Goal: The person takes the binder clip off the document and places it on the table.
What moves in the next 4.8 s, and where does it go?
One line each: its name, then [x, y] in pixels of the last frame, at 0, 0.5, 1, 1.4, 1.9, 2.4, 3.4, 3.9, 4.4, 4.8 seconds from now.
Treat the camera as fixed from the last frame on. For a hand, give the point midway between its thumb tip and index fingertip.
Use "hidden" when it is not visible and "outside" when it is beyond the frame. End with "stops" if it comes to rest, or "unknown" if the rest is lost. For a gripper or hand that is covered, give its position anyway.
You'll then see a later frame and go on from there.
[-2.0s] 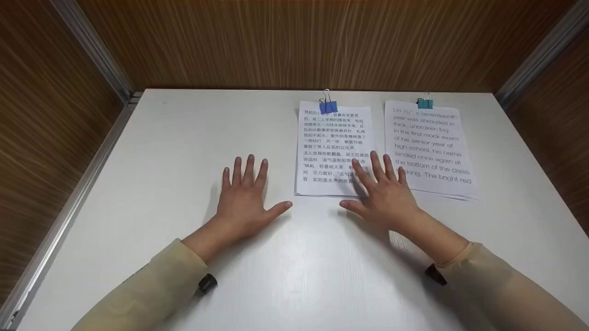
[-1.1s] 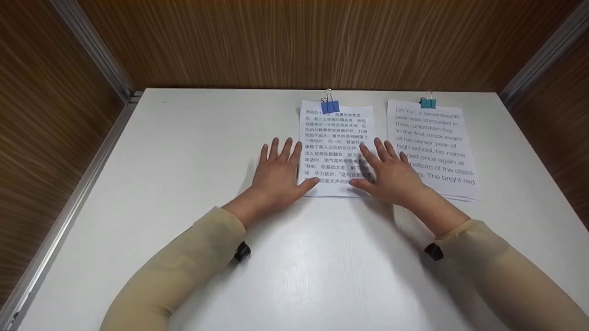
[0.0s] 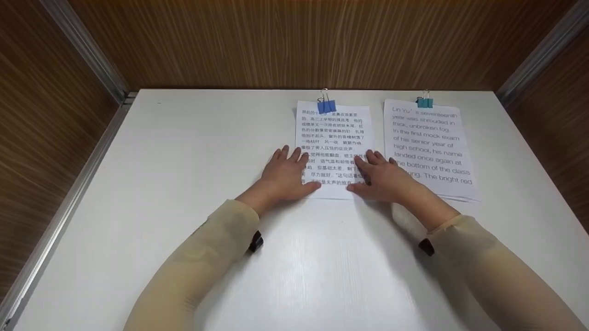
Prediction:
stack of papers with Chinese text: [333, 148] [330, 158] [328, 171] [326, 182] [324, 196] [323, 207] stops
blue binder clip: [327, 107] [323, 114] [320, 124] [317, 132] [313, 143] [311, 152] stops
left hand: [318, 167] [315, 178] [312, 193] [311, 205] [308, 221] [305, 234] stops

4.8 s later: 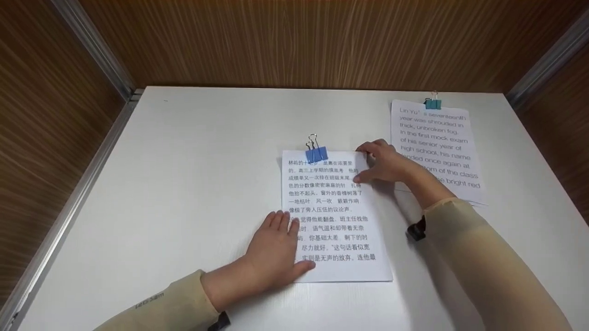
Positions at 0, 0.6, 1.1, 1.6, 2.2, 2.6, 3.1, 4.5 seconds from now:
stack of papers with Chinese text: [331, 211] [331, 211] [332, 211] [332, 212] [331, 212] [332, 218] [333, 228] [331, 230]
left hand: [310, 238] [311, 238] [311, 239] [311, 239] [305, 210] [294, 148] [303, 127] [306, 130]

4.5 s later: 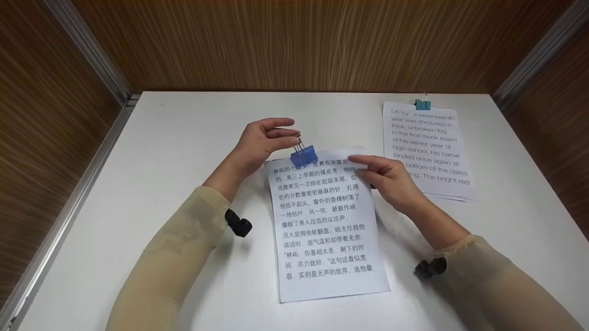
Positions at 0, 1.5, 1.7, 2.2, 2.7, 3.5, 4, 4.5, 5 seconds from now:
stack of papers with Chinese text: [327, 223] [331, 218] [330, 218] [331, 217] [331, 217] [330, 217] [327, 208] stops
blue binder clip: [304, 156] [188, 171] [186, 171] [184, 171] [182, 178] stops
left hand: [301, 129] [181, 149] [180, 148] [180, 146] [177, 145] [222, 148] [289, 197] [302, 216] [305, 223]
right hand: [357, 164] [361, 161] [362, 161] [361, 161] [361, 161] [361, 160] [360, 152] [355, 175] [359, 222]

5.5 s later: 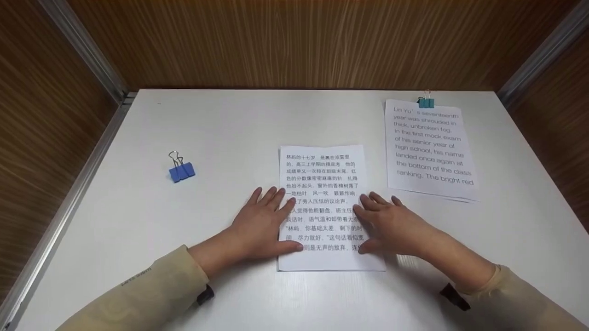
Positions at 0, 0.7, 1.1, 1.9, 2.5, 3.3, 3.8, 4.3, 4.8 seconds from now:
stack of papers with Chinese text: [326, 204] [309, 195] [285, 190] [257, 192] stops
English text papers with teal binder clip: [430, 148] [430, 148] [430, 148] [430, 148] [430, 148] [430, 148] [428, 149] [429, 149] [413, 155]
left hand: [303, 219] [287, 211] [263, 206] [236, 210] [236, 210] [355, 182] [394, 196] [399, 200] [384, 210]
right hand: [361, 226] [343, 214] [319, 208] [291, 209] [320, 191] [433, 176] [437, 189] [436, 190] [421, 198]

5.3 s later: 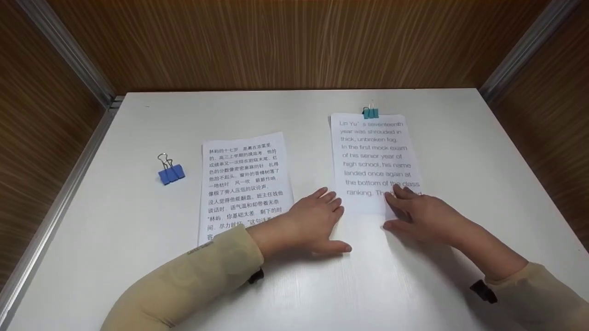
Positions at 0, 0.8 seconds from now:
English text papers with teal binder clip: [375, 163] [350, 178]
left hand: [350, 225] [325, 247]
right hand: [390, 207] [367, 225]

